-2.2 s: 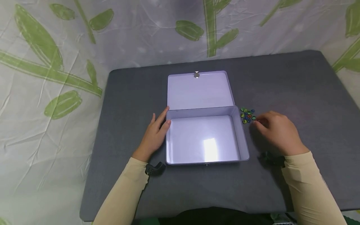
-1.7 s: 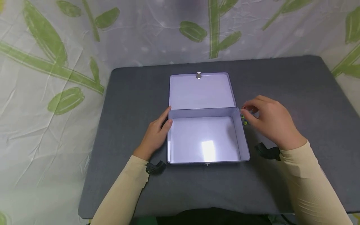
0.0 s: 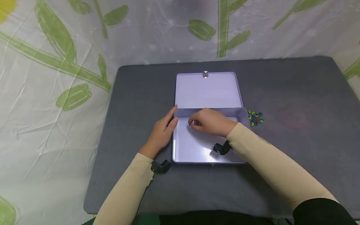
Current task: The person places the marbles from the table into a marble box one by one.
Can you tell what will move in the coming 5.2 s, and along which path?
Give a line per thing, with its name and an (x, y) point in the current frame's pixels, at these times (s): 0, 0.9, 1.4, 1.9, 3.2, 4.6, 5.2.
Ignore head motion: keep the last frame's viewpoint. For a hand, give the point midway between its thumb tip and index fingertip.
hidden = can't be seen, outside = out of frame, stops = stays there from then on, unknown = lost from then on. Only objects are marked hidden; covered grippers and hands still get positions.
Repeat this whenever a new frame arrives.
red glass marble: (190, 126) (191, 130) (194, 132) stops
right hand: (187, 127) (187, 132) (190, 128) (190, 123) (226, 106) (259, 119) unknown

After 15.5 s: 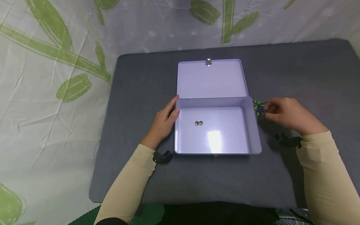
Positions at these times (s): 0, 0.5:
blue glass marble: (264, 112) (256, 100)
right hand: (261, 113) (252, 102)

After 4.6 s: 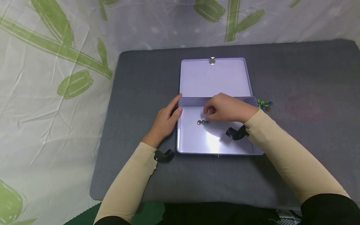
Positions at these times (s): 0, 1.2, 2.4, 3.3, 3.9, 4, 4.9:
yellow-green glass marble: hidden hidden (261, 114) (261, 116) (265, 109) (265, 106) (253, 97)
right hand: (203, 118) (246, 101) (261, 112) (257, 117) (261, 110) (262, 108) (249, 99)

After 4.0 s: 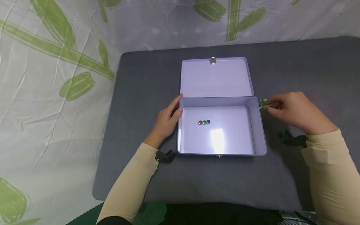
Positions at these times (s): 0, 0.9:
yellow-green glass marble: (267, 106) (253, 97)
right hand: (263, 108) (250, 99)

